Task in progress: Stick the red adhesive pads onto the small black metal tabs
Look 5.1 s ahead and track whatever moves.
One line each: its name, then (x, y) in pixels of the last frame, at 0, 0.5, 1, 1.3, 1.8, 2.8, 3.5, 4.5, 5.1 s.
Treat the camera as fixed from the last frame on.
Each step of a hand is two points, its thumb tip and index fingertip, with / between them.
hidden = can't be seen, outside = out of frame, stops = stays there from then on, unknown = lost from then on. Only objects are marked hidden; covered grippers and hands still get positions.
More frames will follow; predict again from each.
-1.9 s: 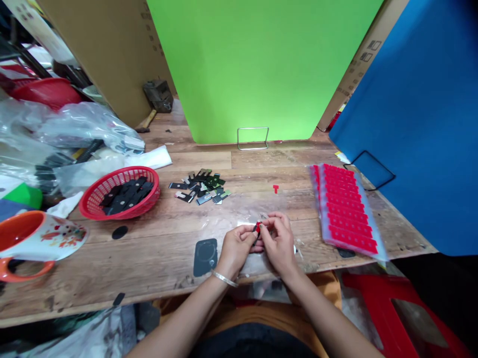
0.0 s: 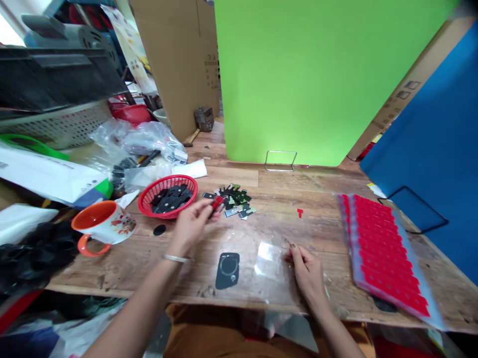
red adhesive pad: (300, 213) (300, 213) (300, 213) (300, 213) (299, 210) (299, 209) hidden (307, 211) (299, 239)
left hand: (216, 208)/(218, 202) (217, 211)/(218, 206) (212, 214)/(208, 207) (212, 211)/(209, 205) (274, 221)/(275, 214) (302, 222)/(299, 207) (301, 223)/(299, 207) (302, 223)/(300, 209) (215, 208)/(210, 206)
right hand: (293, 248)/(289, 261) (291, 249)/(288, 262) (290, 249)/(287, 261) (296, 233)/(292, 234) (303, 209)/(301, 209) (302, 209)/(301, 208) (302, 210)/(301, 209) (307, 212)/(306, 212) (298, 239)/(302, 241)

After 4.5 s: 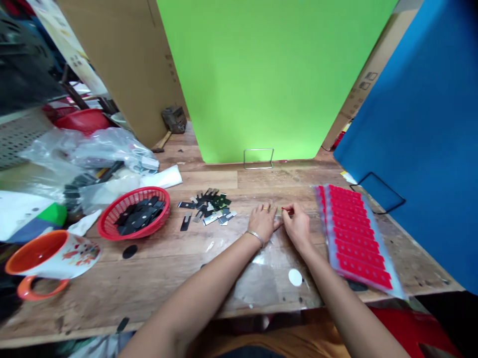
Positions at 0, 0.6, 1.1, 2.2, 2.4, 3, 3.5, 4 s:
small black metal tab: (186, 223) (188, 218) (188, 220) (261, 252) stops
red adhesive pad: (285, 209) (278, 240) (275, 241) (266, 251) (267, 251) (265, 249) stops
left hand: (282, 222)/(279, 208) (191, 219)/(186, 217) (193, 224)/(190, 220) (267, 262)/(266, 249) (267, 262)/(266, 249) (267, 255)/(266, 248) stops
right hand: (285, 211)/(284, 210) (276, 240)/(281, 240) (274, 242)/(280, 241) (266, 254)/(268, 251) (265, 254)/(268, 251) (266, 253)/(266, 252) (271, 248)/(269, 248) (269, 248)/(269, 249)

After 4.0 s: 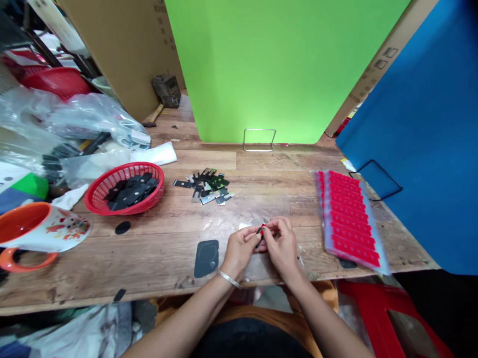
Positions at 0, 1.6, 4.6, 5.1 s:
clear plastic backing sheet: (249, 223) (254, 245) hidden hidden
sheet of red adhesive pads: hidden hidden (363, 217) (378, 177)
left hand: (267, 234)/(266, 228) (144, 199)/(143, 192) unknown
right hand: (267, 228)/(267, 229) (276, 296)/(270, 250) (370, 255)/(358, 255) (403, 184)/(386, 173)

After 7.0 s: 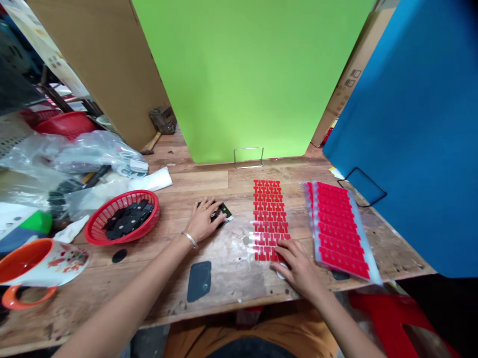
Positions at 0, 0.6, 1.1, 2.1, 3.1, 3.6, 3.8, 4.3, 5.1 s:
small black metal tab: hidden hidden hidden (197, 229) (220, 255) (235, 263) (241, 264) stops
red adhesive pad: hidden hidden hidden (267, 256) (267, 254) (263, 256) (251, 262) (247, 264) (246, 266)
left hand: (224, 215)/(222, 204) (263, 258)/(266, 251) (262, 260)/(265, 254) (202, 233)/(196, 227) (220, 261)/(219, 246) (237, 264)/(234, 255) (246, 275)/(241, 257) (250, 275)/(248, 255) (251, 276)/(251, 257)
right hand: (276, 264)/(274, 251) (273, 249)/(271, 252) (270, 250)/(267, 253) (269, 256)/(274, 255) (269, 254)/(274, 252) (263, 258)/(268, 254) (252, 263)/(257, 259) (248, 266)/(251, 262) (248, 268)/(251, 264)

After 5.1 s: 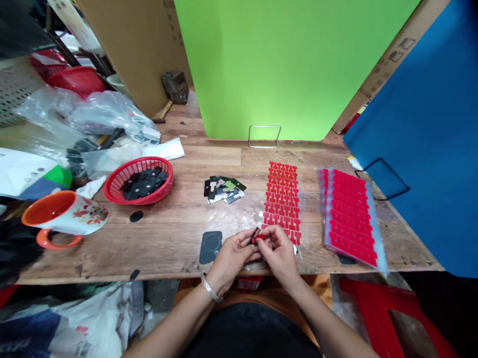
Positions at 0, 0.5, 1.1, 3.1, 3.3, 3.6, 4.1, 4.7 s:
small black metal tab: (254, 237) (252, 236) (255, 238) (137, 190) stops
small black metal tab: hidden hidden hidden (205, 191) (209, 187) (211, 189) (213, 194) (251, 212)
left hand: (264, 247)/(263, 230) (261, 242)/(262, 231) (263, 243)/(266, 230) (214, 191)/(211, 190) (216, 190)/(212, 185) (217, 192)/(213, 189) (218, 195)/(215, 193) (255, 210)/(251, 208)
right hand: (260, 240)/(262, 237) (262, 241)/(259, 238) (265, 234)/(264, 235) (284, 231)/(278, 234) (297, 227)/(291, 230) (292, 230)/(288, 230) (269, 228)/(266, 229) (269, 228)/(264, 230)

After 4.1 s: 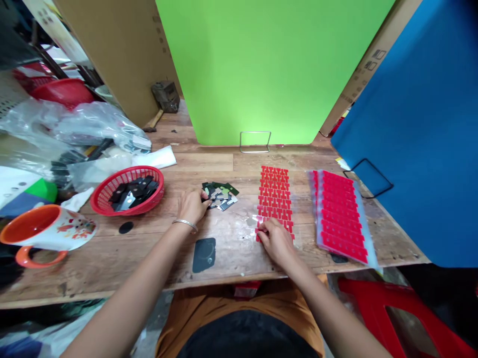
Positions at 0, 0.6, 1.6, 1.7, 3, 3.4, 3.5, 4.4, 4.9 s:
small black metal tab: (206, 201) (244, 216) (250, 214) (254, 218) (254, 226) stops
red adhesive pad: hidden hidden (268, 234) (264, 229) (259, 228) (258, 227) (258, 226) (259, 222) (259, 221)
left hand: (211, 201)/(208, 199) (248, 215)/(244, 213) (258, 222)/(258, 214) (260, 229)/(260, 217) (262, 235)/(264, 221) (260, 232)/(264, 220) stops
right hand: (263, 232)/(260, 233) (262, 232)/(257, 234) (270, 237)/(273, 237) (264, 231)/(269, 231) (260, 230)/(264, 228) (260, 230)/(264, 228) (260, 230)/(262, 228) (265, 222)/(265, 225) (264, 223)/(265, 225)

